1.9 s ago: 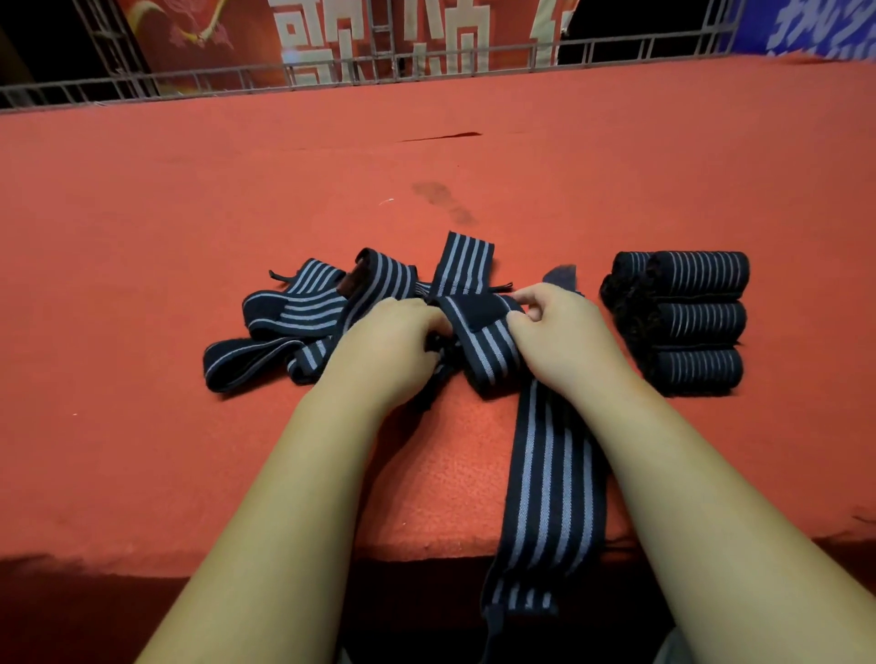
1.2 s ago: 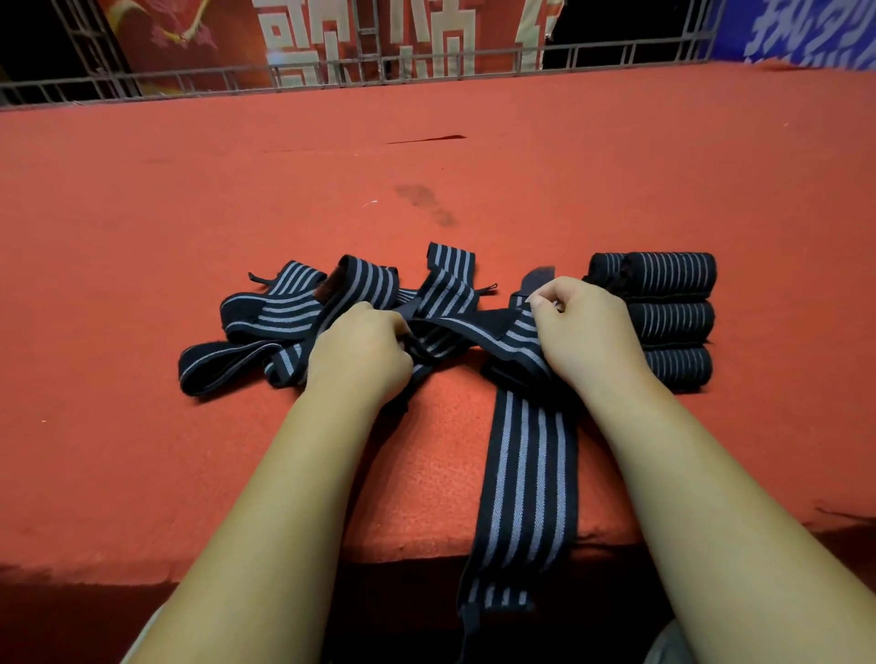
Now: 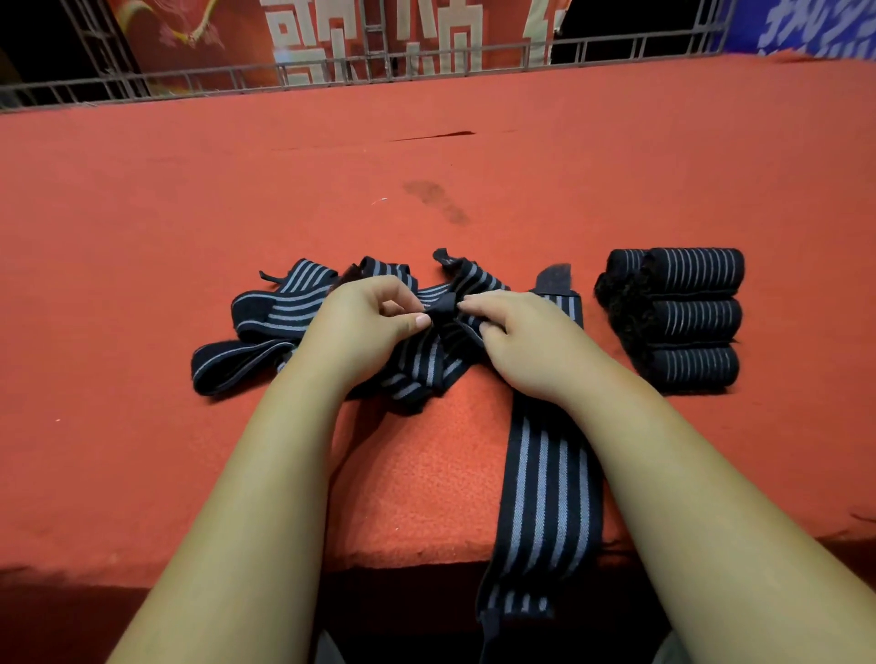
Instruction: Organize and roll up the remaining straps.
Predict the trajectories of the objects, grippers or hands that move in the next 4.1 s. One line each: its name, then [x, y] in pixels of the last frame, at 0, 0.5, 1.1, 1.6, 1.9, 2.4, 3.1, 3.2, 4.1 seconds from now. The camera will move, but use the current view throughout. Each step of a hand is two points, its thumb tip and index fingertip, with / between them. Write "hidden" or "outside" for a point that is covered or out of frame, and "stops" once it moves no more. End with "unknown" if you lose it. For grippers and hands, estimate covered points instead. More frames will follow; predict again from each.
black strap with grey stripes: [465, 329] [456, 312] [449, 311] [438, 311] [461, 309] [561, 172] outside [837, 175] [418, 406]
left hand: [427, 318]/[420, 319] [426, 311]/[418, 307] [427, 318]/[427, 300] [421, 291]/[426, 249] [374, 267]/[390, 248] [333, 166]/[261, 134] outside outside [333, 147]/[324, 131]
right hand: [492, 323]/[457, 313] [455, 323]/[451, 336] [452, 315]/[452, 315] [438, 332]/[448, 337] [483, 280]/[487, 288] [542, 72]/[539, 95] outside outside [458, 374]/[433, 366]

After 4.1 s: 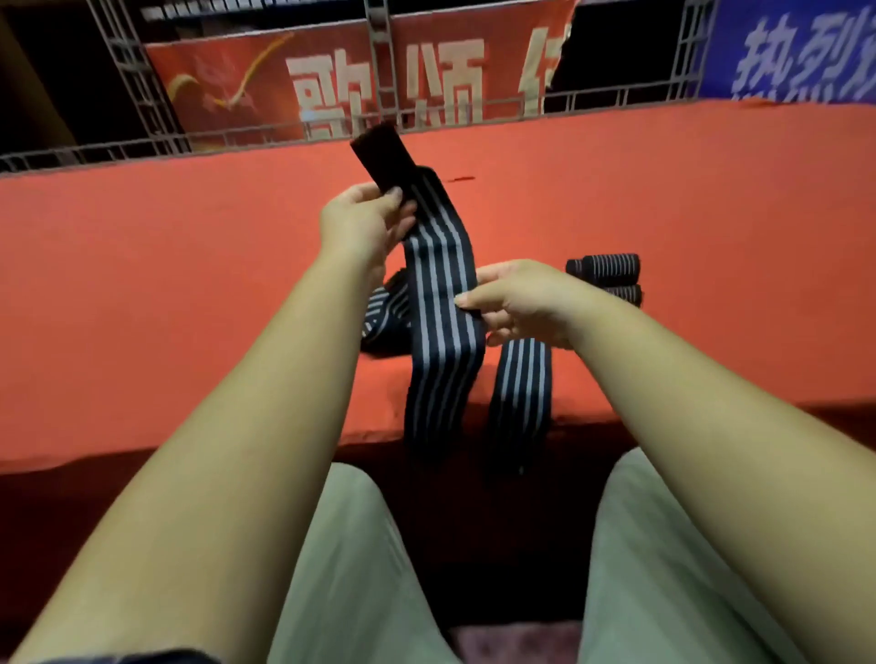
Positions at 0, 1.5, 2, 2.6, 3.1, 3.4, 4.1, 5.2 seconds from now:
black strap with grey stripes: [445, 315] [493, 361] [493, 399] [494, 394] [500, 404] stops
black strap with grey stripes: [390, 322] [390, 322] [390, 322] [472, 287] [469, 258] [454, 258] [442, 277] [411, 282]
left hand: [399, 203]/[395, 196] [487, 243]/[488, 235] [470, 263]/[472, 249] [470, 292]/[459, 294] [466, 320]/[463, 313] [448, 306]/[435, 290] [427, 283]/[428, 293] [392, 273]/[394, 301]
right hand: [462, 306]/[450, 306] [516, 322]/[532, 333] [525, 322]/[538, 323] [515, 286]/[509, 294] [471, 283]/[469, 286] [468, 264]/[464, 264] [477, 302]/[456, 294] [450, 247]/[431, 281]

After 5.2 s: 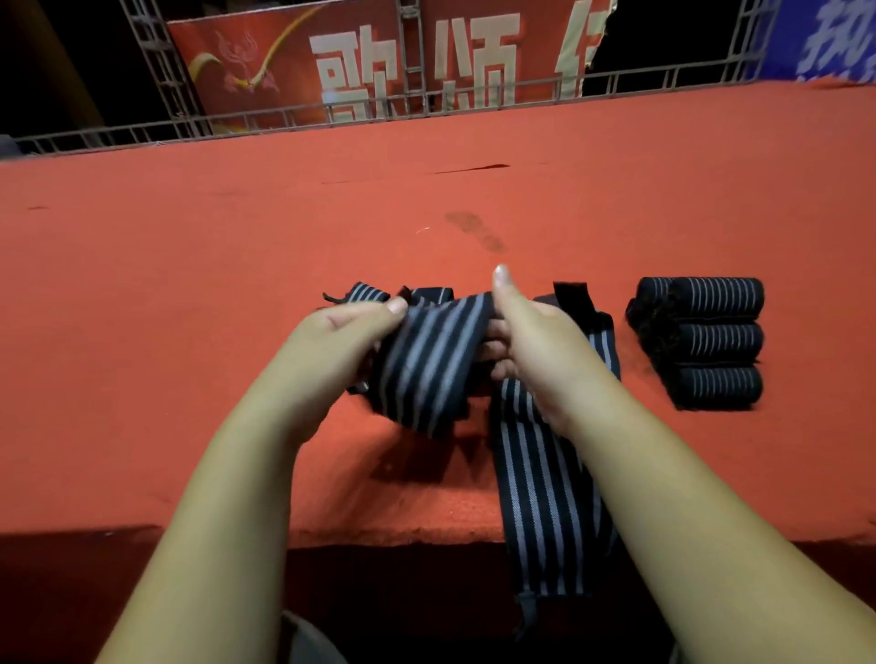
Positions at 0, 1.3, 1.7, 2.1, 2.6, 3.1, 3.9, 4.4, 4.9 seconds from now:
black strap with grey stripes: [431, 363] [411, 459] [407, 463] [408, 479] [406, 473] [399, 480] [485, 386] [574, 419] [608, 432]
left hand: [404, 306]/[407, 342] [424, 386]/[410, 370] [414, 395]/[426, 374] [424, 406]/[440, 381] [413, 365]/[413, 353] [398, 359]/[409, 362] [447, 340]/[458, 345] [552, 347]/[554, 373] [473, 359]/[474, 319]
right hand: [492, 268]/[460, 311] [467, 388]/[459, 376] [454, 379]/[447, 389] [441, 363]/[450, 395] [426, 337]/[430, 389] [440, 370]/[458, 394] [522, 299]/[496, 301] [604, 306]/[595, 296] [613, 311]/[603, 320]

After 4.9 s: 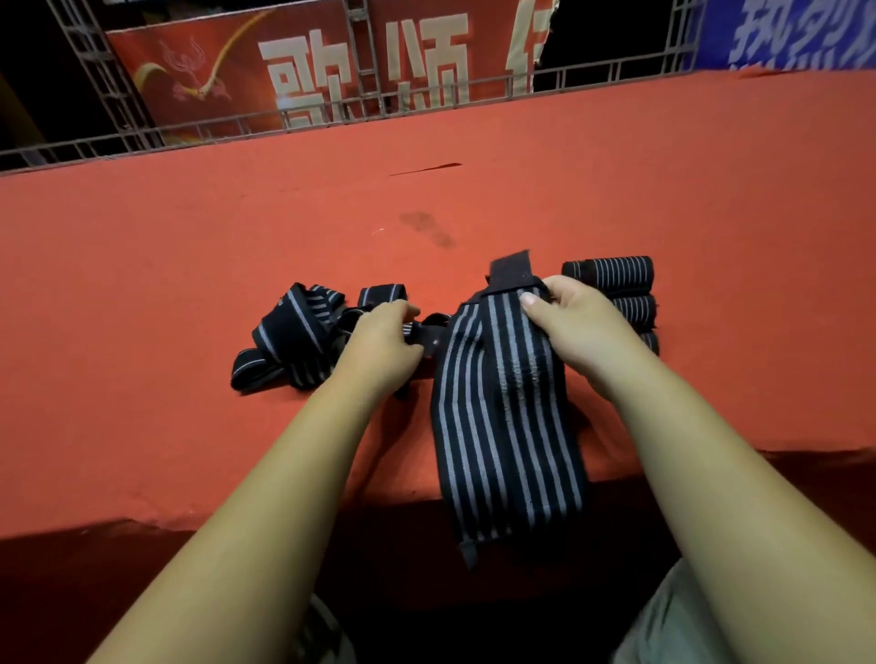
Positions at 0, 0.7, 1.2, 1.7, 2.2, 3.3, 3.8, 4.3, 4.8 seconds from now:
black strap with grey stripes: [465, 418] [465, 418] [465, 418] [465, 418] [460, 412] [433, 405] [429, 422] stops
black strap with grey stripes: [527, 397] [518, 422] [511, 407] [521, 411] [536, 405] [540, 433] [537, 416] [513, 387] [505, 391]
left hand: [413, 345]/[414, 310] [417, 321]/[430, 308] [424, 323]/[436, 312] [383, 288]/[355, 249] [430, 334]/[438, 322] [431, 422]/[420, 379] [490, 337]/[482, 329] [460, 275]/[454, 276] [462, 289]/[462, 295]
right hand: [522, 293]/[516, 301] [484, 338]/[474, 340] [479, 307]/[468, 309] [487, 315]/[479, 316] [531, 309]/[523, 316] [555, 322]/[548, 325] [536, 318]/[530, 317] [524, 415]/[538, 417] [525, 367]/[517, 373]

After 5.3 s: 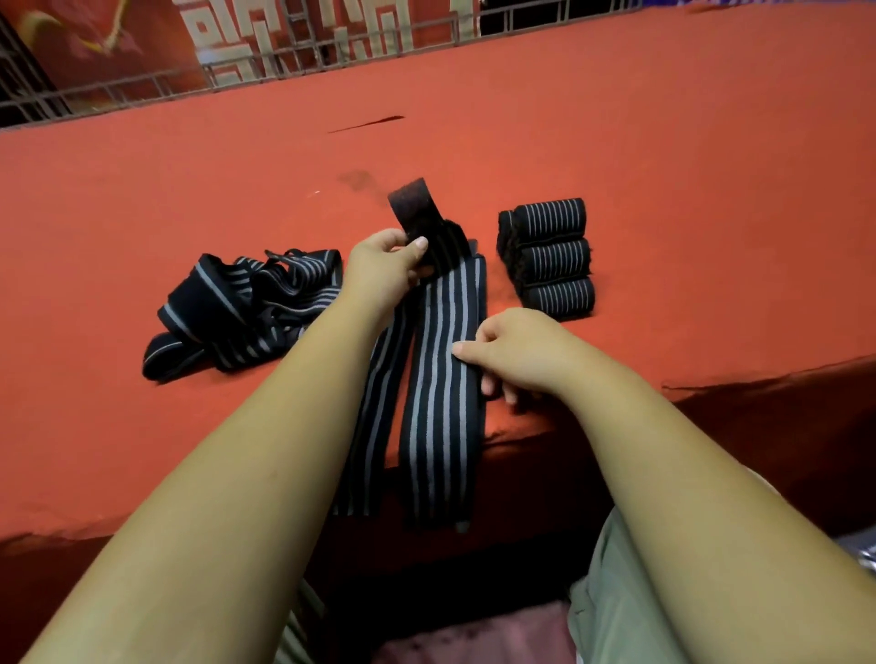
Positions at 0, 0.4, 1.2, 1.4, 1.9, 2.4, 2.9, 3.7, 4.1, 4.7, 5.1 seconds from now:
black strap with grey stripes: [445, 356] [447, 356] [447, 348] [447, 332] [397, 266] [335, 220] [287, 263] [317, 340] [355, 351] [378, 339] [381, 338]
black strap with grey stripes: [476, 294] [453, 356] [452, 348] [449, 332] [401, 266] [339, 219] [288, 263] [316, 340] [355, 351] [379, 339] [382, 338]
left hand: [424, 242]/[425, 247] [445, 246]/[439, 252] [446, 215]/[440, 210] [428, 179]/[422, 173] outside outside outside [204, 110]/[220, 60] [270, 262]/[301, 215] [334, 256]/[336, 240] [338, 265]/[344, 261]
right hand: [458, 345]/[484, 367] [466, 324]/[486, 343] [464, 308]/[489, 334] [483, 228]/[492, 249] [443, 35]/[416, 50] outside outside [322, 122]/[269, 50] [373, 207]/[325, 206] [369, 253]/[373, 228] [382, 285]/[376, 278]

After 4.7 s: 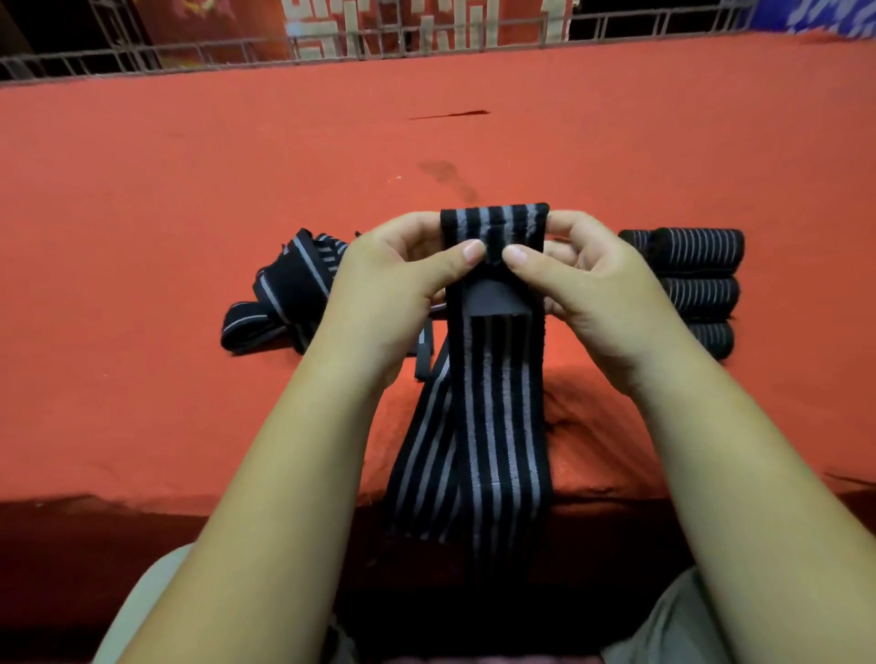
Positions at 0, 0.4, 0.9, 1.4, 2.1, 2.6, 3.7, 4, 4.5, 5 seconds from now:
black strap with grey stripes: [500, 356] [500, 354] [489, 358] [493, 372] [498, 381] [502, 376] [508, 359] [509, 369] [523, 366] [513, 363]
black strap with grey stripes: [500, 356] [500, 354] [489, 358] [493, 372] [498, 381] [502, 376] [508, 359] [509, 369] [523, 366] [513, 363]
left hand: [471, 255]/[472, 236] [473, 266]/[474, 262] [461, 300]/[459, 283] [457, 305]/[456, 294] [416, 325]/[466, 296] [473, 330]/[476, 312] [475, 326]/[479, 286] [465, 322]/[476, 284] [467, 300]/[482, 271] [486, 322]/[490, 296]
right hand: [512, 258]/[514, 229] [513, 295]/[503, 285] [514, 304]/[495, 328] [517, 313]/[496, 319] [507, 333]/[491, 311] [512, 309]/[500, 309] [527, 308]/[519, 262] [555, 283]/[512, 278] [537, 309]/[534, 284] [524, 315]/[517, 332]

